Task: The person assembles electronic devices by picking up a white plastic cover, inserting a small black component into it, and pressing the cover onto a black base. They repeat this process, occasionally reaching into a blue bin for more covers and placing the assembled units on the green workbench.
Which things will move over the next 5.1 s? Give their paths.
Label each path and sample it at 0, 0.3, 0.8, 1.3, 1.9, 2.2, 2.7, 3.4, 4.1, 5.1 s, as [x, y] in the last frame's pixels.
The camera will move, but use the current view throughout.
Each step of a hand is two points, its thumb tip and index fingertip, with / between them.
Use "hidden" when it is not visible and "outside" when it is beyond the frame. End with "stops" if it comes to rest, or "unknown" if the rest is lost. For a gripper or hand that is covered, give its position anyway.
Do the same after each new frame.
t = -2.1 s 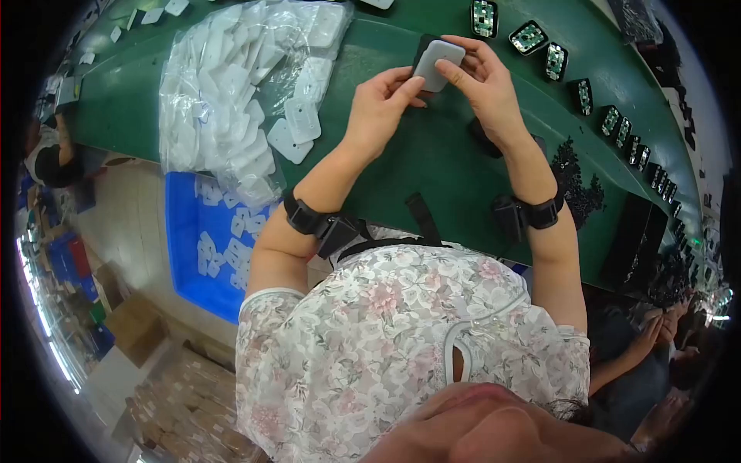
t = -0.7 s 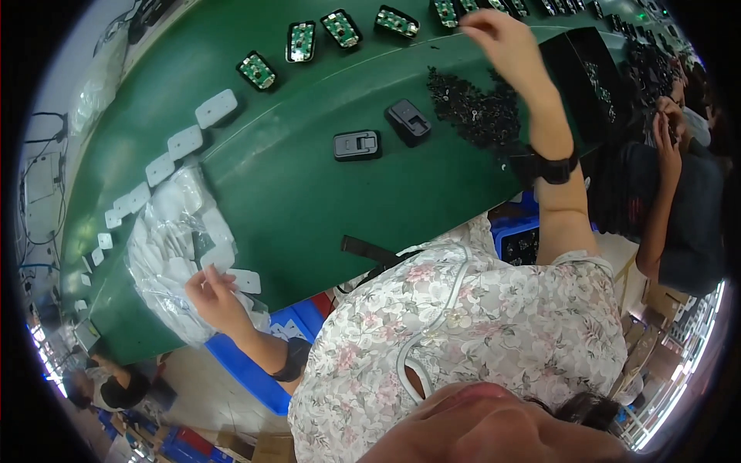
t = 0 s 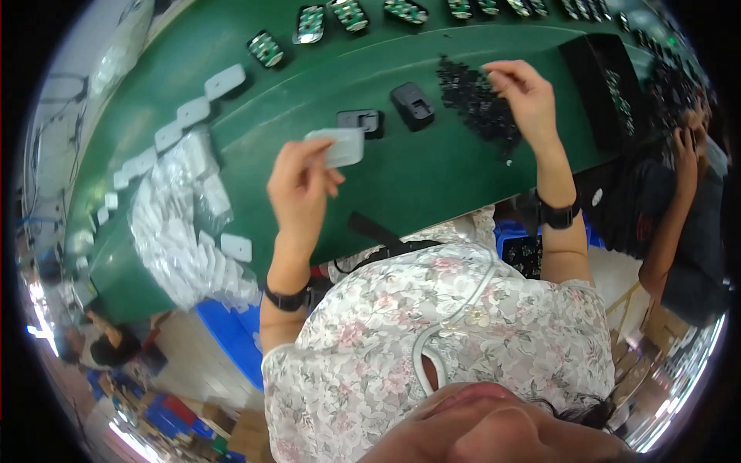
white plastic cover: [336, 147] [351, 129] [333, 138] [323, 134] [335, 146] [304, 145] [289, 164] [312, 144] hidden [261, 71]
black base with circuit board: [265, 49] [265, 49] [265, 49] [265, 49] [265, 49] [265, 49] [285, 66] [307, 131] [319, 132] [261, 52]
small black button: hidden [359, 128] [328, 141] [322, 144] [328, 153] [294, 147] [285, 158] hidden hidden hidden
left hand: [321, 153]/[327, 139] [348, 142]/[350, 130] [327, 148]/[316, 132] [322, 150]/[319, 149] [323, 159]/[327, 156] [272, 149]/[278, 147] [276, 153]/[258, 138] [291, 169]/[278, 138] [317, 161]/[297, 133] [285, 189]/[253, 176]
right hand: [494, 74]/[487, 68] [372, 126]/[369, 112] [343, 137]/[346, 132] [333, 142]/[339, 140] [342, 144]/[350, 129] [282, 72]/[291, 51] [285, 77]/[268, 47] [325, 129]/[300, 117] [321, 126]/[296, 118] [261, 63]/[243, 47]

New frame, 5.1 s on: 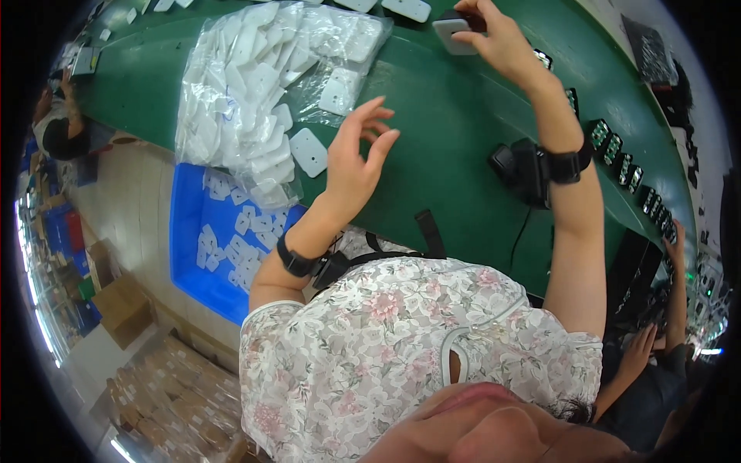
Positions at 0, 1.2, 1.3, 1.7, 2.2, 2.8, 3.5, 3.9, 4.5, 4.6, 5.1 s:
white plastic cover: [455, 37] outside stops
white plastic cover: [309, 152] [294, 112] [312, 102] [435, 111] [456, 111] [503, 117] [482, 127] [476, 118] [475, 112] [475, 113] [465, 120]
black base with circuit board: [463, 23] [399, 12] stops
small black button: hidden hidden hidden hidden hidden hidden [478, 128] [473, 116] [465, 118] [463, 120] [447, 119]
left hand: [393, 133]/[382, 99] [294, 119]/[294, 105] [305, 107]/[312, 87] [417, 104]/[416, 107] [442, 102]/[441, 103] [490, 120]/[494, 113] [465, 126]/[478, 119] [462, 127]/[472, 107] [459, 123]/[459, 112] [458, 122]/[457, 116] [436, 119]/[433, 117]
right hand: [463, 33]/[462, 8] [587, 158]/[602, 145] [575, 209]/[604, 198] [552, 187]/[563, 189] [564, 186]/[566, 190] [498, 126]/[505, 140] [486, 131]/[488, 127] [483, 128]/[485, 125] [474, 126]/[481, 128] [472, 125]/[478, 129] [459, 124]/[483, 116]

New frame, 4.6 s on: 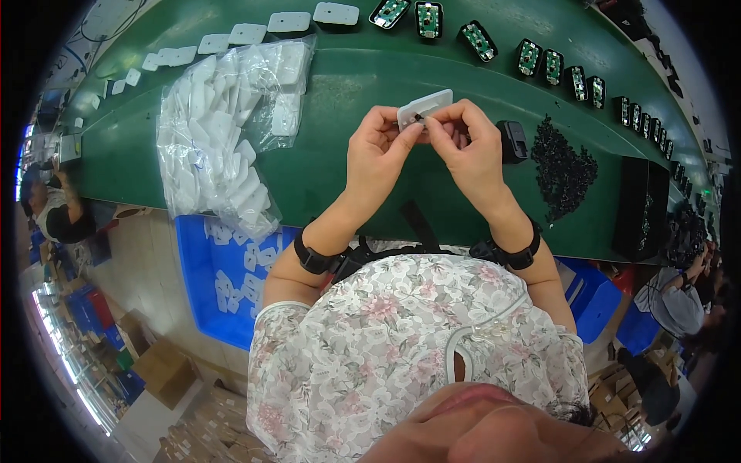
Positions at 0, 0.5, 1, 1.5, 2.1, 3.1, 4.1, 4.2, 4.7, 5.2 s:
white plastic cover: [425, 109] [409, 119] [401, 126] [377, 131] [380, 129] hidden [369, 33] [376, 31] [372, 22] [330, 29]
white plastic cover: hidden hidden hidden hidden hidden hidden hidden hidden [297, 125] [242, 128]
black base with circuit board: [389, 12] [389, 12] [389, 12] [386, 20] [417, 56] [389, 127] [375, 16] [380, 15] [373, 35] [335, 40]
small black button: [419, 118] [404, 122] [391, 126] [376, 127] [381, 127] hidden hidden hidden hidden hidden
left hand: [414, 123]/[413, 117] [393, 126]/[390, 125] [379, 127]/[380, 107] [374, 114]/[363, 97] [372, 147]/[367, 112] [368, 155]/[375, 124] [270, 146]/[271, 127] [282, 152]/[286, 127] [291, 150]/[297, 117] [232, 146]/[229, 131]
right hand: [429, 120]/[437, 122] [416, 124]/[438, 108] [411, 134]/[420, 128] outside [420, 62]/[412, 30] [402, 139]/[387, 115] [373, 19]/[372, 1] [376, 25]/[371, 8] [368, 17]/[364, 4] [604, 115]/[607, 104]

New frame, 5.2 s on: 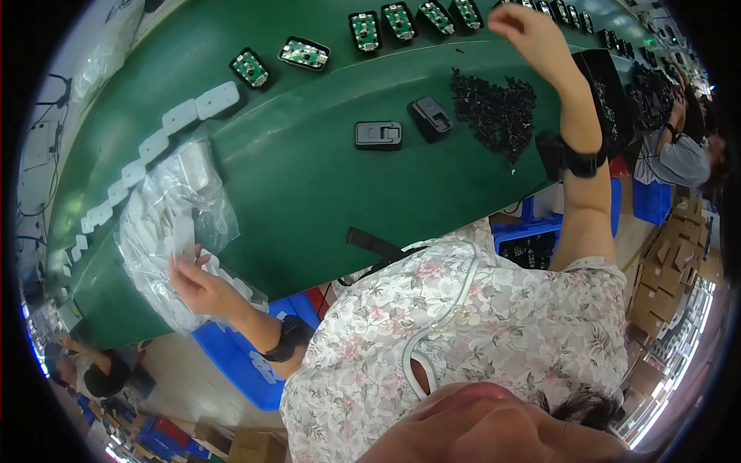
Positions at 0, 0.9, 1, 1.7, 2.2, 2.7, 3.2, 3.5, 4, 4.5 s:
white plastic cover: [183, 237] [296, 170] [295, 170] [311, 148] [306, 162] [309, 159] [311, 158] [307, 168] [312, 163] [310, 188]
black base with circuit board: [249, 68] [249, 68] [249, 68] [249, 68] [249, 68] [249, 68] [249, 68] [249, 68] [249, 68] [227, 91]
small black button: hidden hidden hidden hidden [302, 163] [299, 169] [305, 175] [301, 180] [299, 175] [299, 187]
left hand: [183, 256]/[176, 245] [290, 181]/[286, 160] [291, 181]/[289, 160] [311, 167]/[311, 151] [303, 173]/[295, 157] [305, 180]/[296, 161] [302, 183]/[302, 175] [295, 183]/[300, 174] [285, 181]/[289, 166] [292, 188]/[280, 166]
right hand: [490, 27]/[488, 14] [502, 87]/[512, 86] [496, 86]/[505, 84] [303, 154]/[313, 130] [313, 163]/[312, 154] [313, 164]/[316, 158] [310, 171]/[318, 167] [314, 166]/[318, 147] [305, 174]/[314, 154] [220, 79]/[227, 46]

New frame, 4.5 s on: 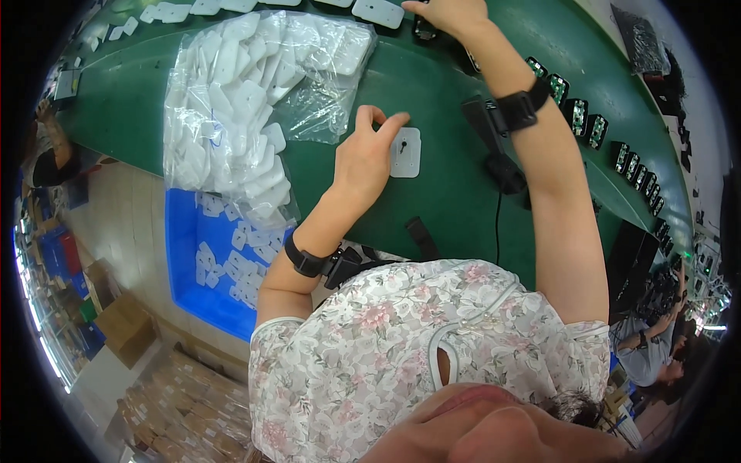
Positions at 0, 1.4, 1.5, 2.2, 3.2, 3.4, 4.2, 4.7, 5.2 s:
white plastic cover: [404, 152] hidden hidden [417, 98] [435, 15] [438, 3] stops
white plastic cover: hidden hidden hidden hidden hidden [273, 87] [425, 138] [470, 142] [454, 145]
black base with circuit board: [426, 25] [413, 133] [414, 134] [404, 85] hidden hidden hidden hidden hidden
small black button: hidden hidden hidden hidden hidden hidden hidden [499, 141] [455, 141]
left hand: [395, 141]/[403, 116] [372, 148]/[403, 123] [373, 150]/[403, 125] [398, 110]/[395, 99] [263, 85]/[262, 72] [266, 99]/[267, 84] [409, 135]/[421, 127] [455, 146]/[470, 135] [448, 148]/[455, 140]
right hand: [418, 8]/outside [434, 139]/[414, 119] [435, 139]/[414, 119] [433, 103]/[433, 71] outside [590, 79]/[597, 73] [560, 163]/[567, 161] [506, 148]/[502, 134] [468, 147]/[470, 138]

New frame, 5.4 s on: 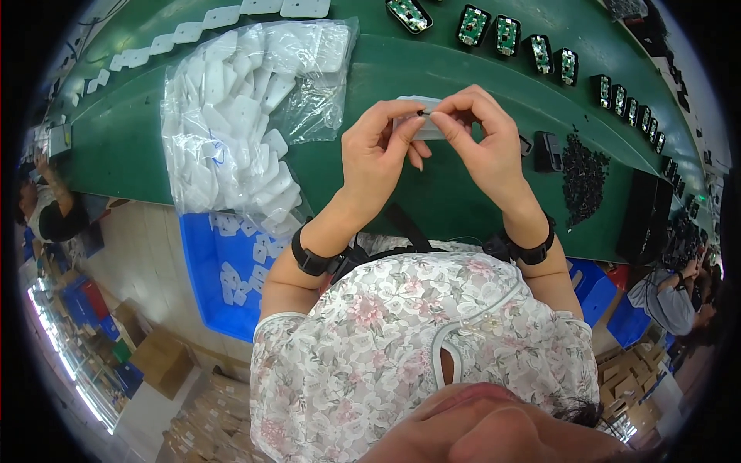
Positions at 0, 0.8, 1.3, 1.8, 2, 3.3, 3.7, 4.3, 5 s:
white plastic cover: [421, 118] [415, 109] [396, 113] [381, 118] [375, 115] [393, 93] [373, 52] [362, 2] [337, 8]
black base with circuit board: [409, 13] [409, 13] [409, 13] [381, 10] [424, 72] [376, 84] [351, 35] [366, 17] [335, 19]
small black button: [421, 113] [414, 115] [386, 113] [377, 112] [372, 108] hidden hidden hidden hidden
left hand: [417, 122]/[421, 107] [407, 118]/[406, 118] [369, 113]/[378, 108] [375, 113]/[366, 84] [382, 136]/[366, 99] [383, 112]/[366, 91] [354, 104]/[352, 87] [253, 107]/[250, 94] [283, 117]/[282, 105]
right hand: [437, 119]/[442, 116] [437, 105]/[452, 92] [401, 116]/[411, 98] [374, 6]/outside [432, 71]/[429, 43] [407, 93]/[395, 63] [373, 48]/[364, 19] outside [597, 136]/[601, 131]

